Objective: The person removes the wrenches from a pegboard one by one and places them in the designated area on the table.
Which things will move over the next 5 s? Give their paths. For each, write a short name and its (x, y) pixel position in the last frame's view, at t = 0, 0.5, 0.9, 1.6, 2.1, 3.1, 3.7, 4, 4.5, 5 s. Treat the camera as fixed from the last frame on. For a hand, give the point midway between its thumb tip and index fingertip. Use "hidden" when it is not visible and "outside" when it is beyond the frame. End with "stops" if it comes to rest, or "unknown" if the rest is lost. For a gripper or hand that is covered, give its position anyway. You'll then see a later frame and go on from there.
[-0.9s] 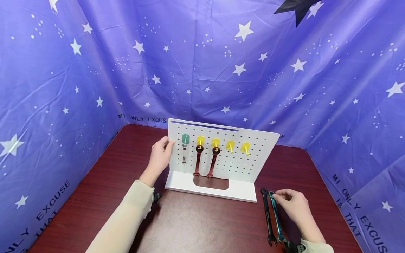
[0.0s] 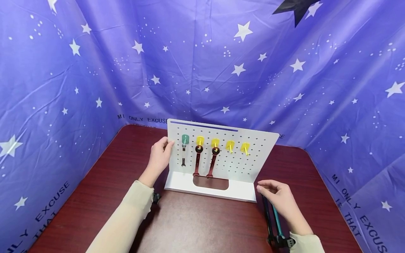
right hand: (262, 186) (257, 184) (251, 184) (245, 182) (240, 181) (232, 176) (225, 171) (223, 169) (218, 167) (215, 164)

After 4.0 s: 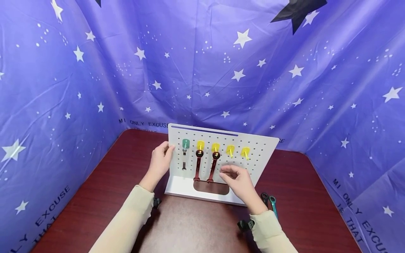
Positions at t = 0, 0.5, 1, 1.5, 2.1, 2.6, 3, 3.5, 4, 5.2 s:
large red combination wrench: (213, 167) (213, 167) (213, 167) (213, 171) (213, 176) (214, 178) (214, 180) (215, 181) (214, 181) (218, 183)
right hand: (223, 173) (219, 171) (215, 168) (216, 170) (216, 173) (216, 175) (216, 175) (217, 176) (216, 176) (220, 178)

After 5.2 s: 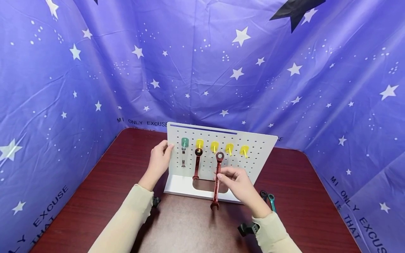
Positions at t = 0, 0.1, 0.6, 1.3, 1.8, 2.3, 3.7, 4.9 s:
large red combination wrench: (217, 181) (218, 182) (220, 184) (223, 185) (225, 186) (228, 188) (237, 190) (242, 191)
right hand: (219, 176) (220, 177) (222, 179) (224, 181) (227, 182) (230, 184) (240, 185) (244, 187)

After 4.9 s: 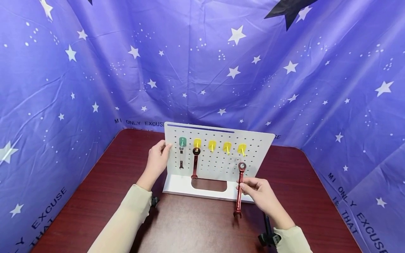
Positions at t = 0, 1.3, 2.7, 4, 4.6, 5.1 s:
large red combination wrench: (240, 190) (247, 192) (254, 195) (261, 199) (266, 200) (269, 201)
right hand: (242, 185) (250, 186) (257, 189) (264, 192) (269, 194) (272, 194)

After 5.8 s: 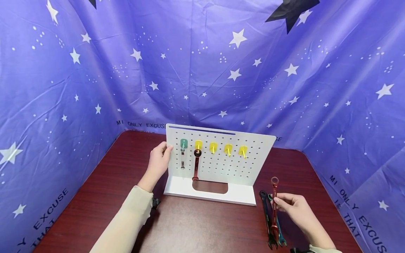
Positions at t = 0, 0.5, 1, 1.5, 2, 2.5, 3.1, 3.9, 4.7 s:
large red combination wrench: (275, 205) (277, 207) (280, 208) (283, 211) (284, 215) (285, 218) (286, 220) stops
right hand: (278, 198) (280, 200) (283, 201) (286, 205) (287, 209) (287, 211) (288, 213) (287, 214) (290, 216)

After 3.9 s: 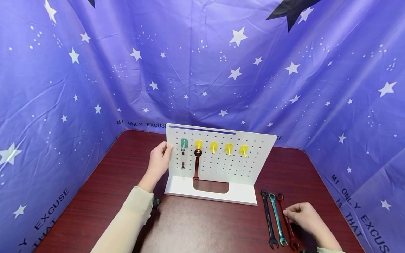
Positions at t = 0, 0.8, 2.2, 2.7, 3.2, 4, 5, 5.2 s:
right hand: (289, 214) (291, 216) (277, 197) (266, 196) (258, 193) (245, 189) (230, 183) (226, 182)

